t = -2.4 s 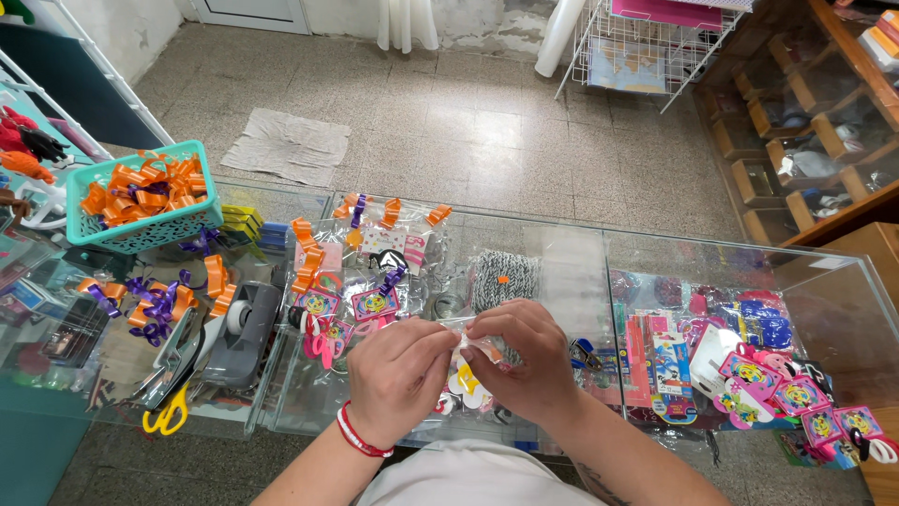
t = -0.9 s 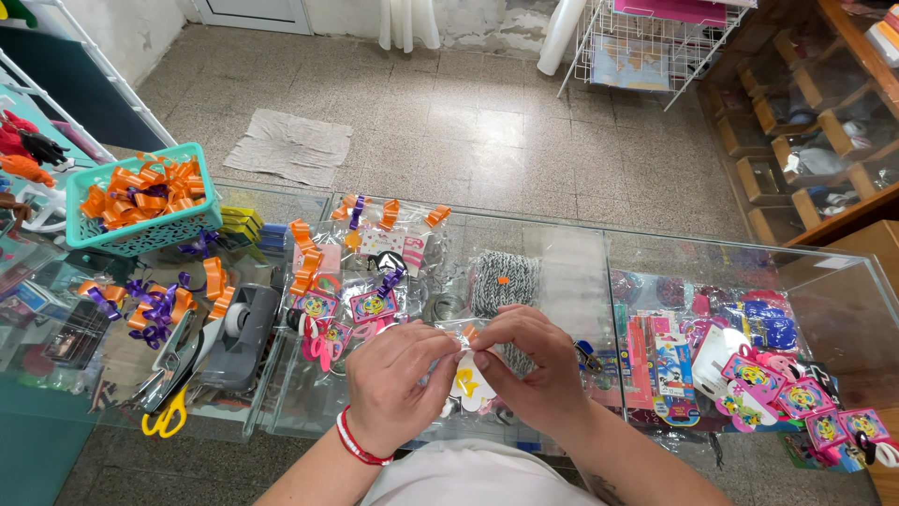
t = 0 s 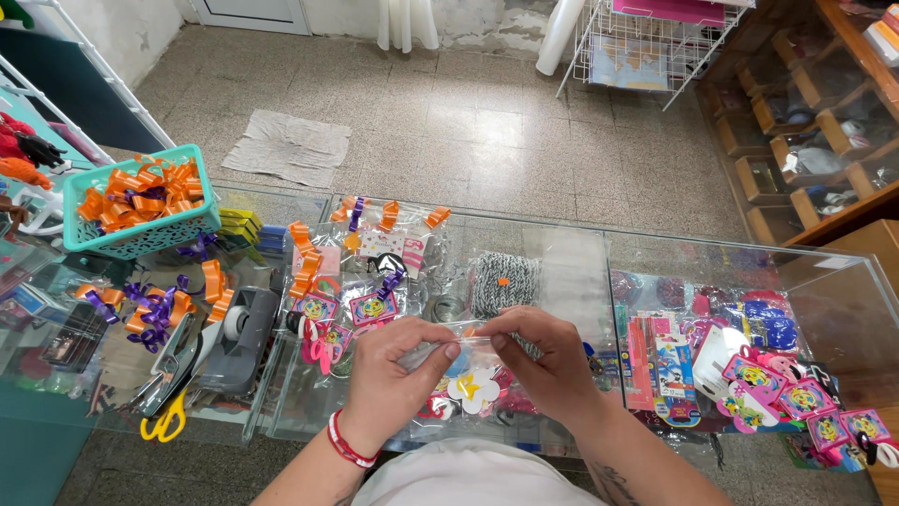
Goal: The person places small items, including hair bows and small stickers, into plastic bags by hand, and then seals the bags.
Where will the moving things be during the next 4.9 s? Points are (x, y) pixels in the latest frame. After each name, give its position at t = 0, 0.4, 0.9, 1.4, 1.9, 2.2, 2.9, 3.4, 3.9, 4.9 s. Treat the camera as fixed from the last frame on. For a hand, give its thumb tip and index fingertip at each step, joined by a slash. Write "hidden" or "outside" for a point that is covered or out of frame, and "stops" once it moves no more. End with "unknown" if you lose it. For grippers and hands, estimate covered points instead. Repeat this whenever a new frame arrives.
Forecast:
empty clear plastic bag: (466, 354) (464, 352) (455, 352) (452, 353) (452, 356) (434, 366) (450, 395) (515, 404) (554, 395) (598, 406)
left hand: (456, 344)/(454, 345) (454, 339)/(451, 342) (459, 342)/(456, 342) (450, 346)/(450, 347) (449, 347)/(449, 347) (429, 354)/(431, 353) (430, 373)/(442, 380) (499, 384)/(504, 379) (537, 372)/(544, 377) (583, 374)/(592, 381)
right hand: (494, 336)/(481, 337) (489, 338)/(482, 328) (462, 344)/(466, 338) (466, 343)/(466, 338) (460, 349)/(465, 346) (441, 351)/(443, 348) (451, 377)/(452, 378) (513, 372)/(511, 376) (560, 361)/(559, 371) (608, 373)/(596, 372)

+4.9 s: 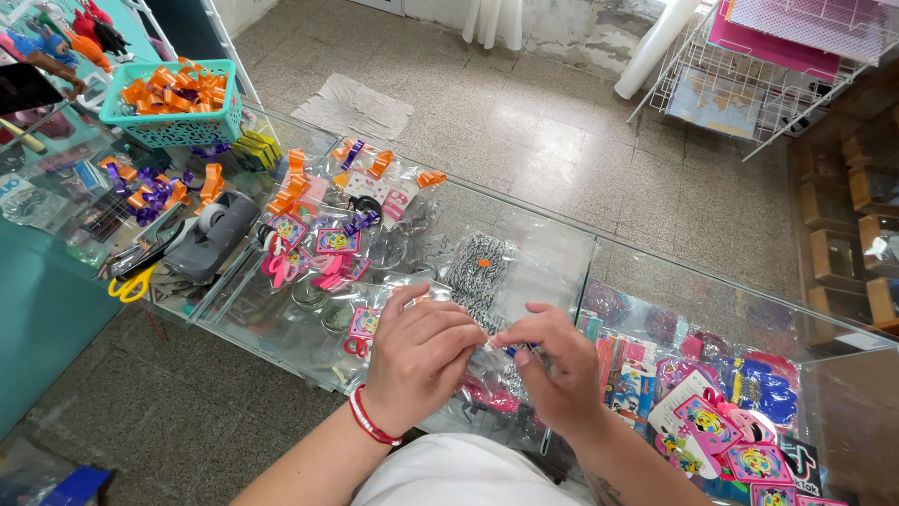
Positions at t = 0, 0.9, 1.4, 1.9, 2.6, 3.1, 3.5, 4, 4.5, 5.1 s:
empty clear plastic bag: (486, 371) (504, 390) (503, 394) (518, 374) (456, 366) (425, 351) stops
left hand: (474, 331)/(482, 340) (491, 353)/(500, 357) (498, 358)/(502, 362) (507, 345)/(511, 336) (446, 345)/(461, 364) (412, 332)/(416, 324) (418, 338)/(420, 332) (424, 340)/(425, 337) stops
right hand: (514, 348)/(501, 342) (509, 355)/(512, 354) (517, 357)/(516, 359) (595, 317)/(588, 324) (466, 326)/(445, 313) (433, 333)/(429, 325) (439, 330)/(431, 324) stops

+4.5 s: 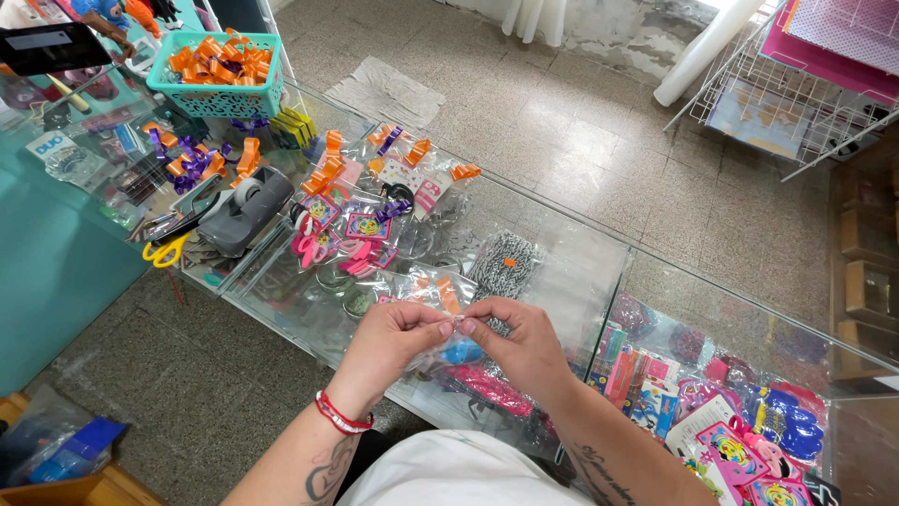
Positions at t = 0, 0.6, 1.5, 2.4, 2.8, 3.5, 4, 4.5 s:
empty clear plastic bag: (449, 346) (451, 347) (450, 347) (450, 352) (454, 355) (461, 357) (480, 358) (499, 361)
left hand: (447, 333)/(449, 325) (451, 336)/(452, 326) (445, 336)/(450, 330) (448, 331)/(454, 327) (457, 337)/(461, 334) (463, 341)/(465, 346) (483, 337)/(477, 342) (498, 342)/(495, 347)
right hand: (465, 323)/(458, 320) (467, 324)/(460, 322) (462, 323)/(456, 323) (459, 331)/(457, 329) (465, 333)/(467, 334) (477, 338)/(475, 337) (500, 333)/(500, 334) (516, 335)/(515, 338)

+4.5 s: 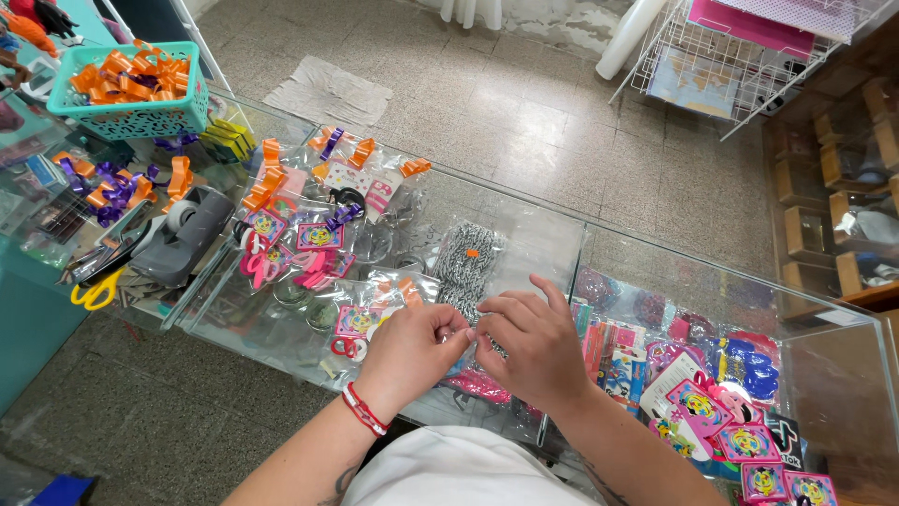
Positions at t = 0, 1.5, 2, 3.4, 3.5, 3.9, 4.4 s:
empty clear plastic bag: (468, 357) (464, 363) (473, 368) (457, 364) (453, 364) (448, 363) (449, 353)
left hand: (465, 338)/(463, 342) (461, 344)/(468, 312) (472, 340)/(482, 316) (445, 343)/(464, 314) (441, 342)/(462, 320) (445, 341)/(454, 326) (432, 331)/(444, 331)
right hand: (480, 328)/(478, 332) (480, 345)/(480, 343) (479, 342)/(477, 340) (464, 344)/(463, 338) (458, 345)/(463, 343) (460, 337)/(465, 337) (468, 330)/(462, 333)

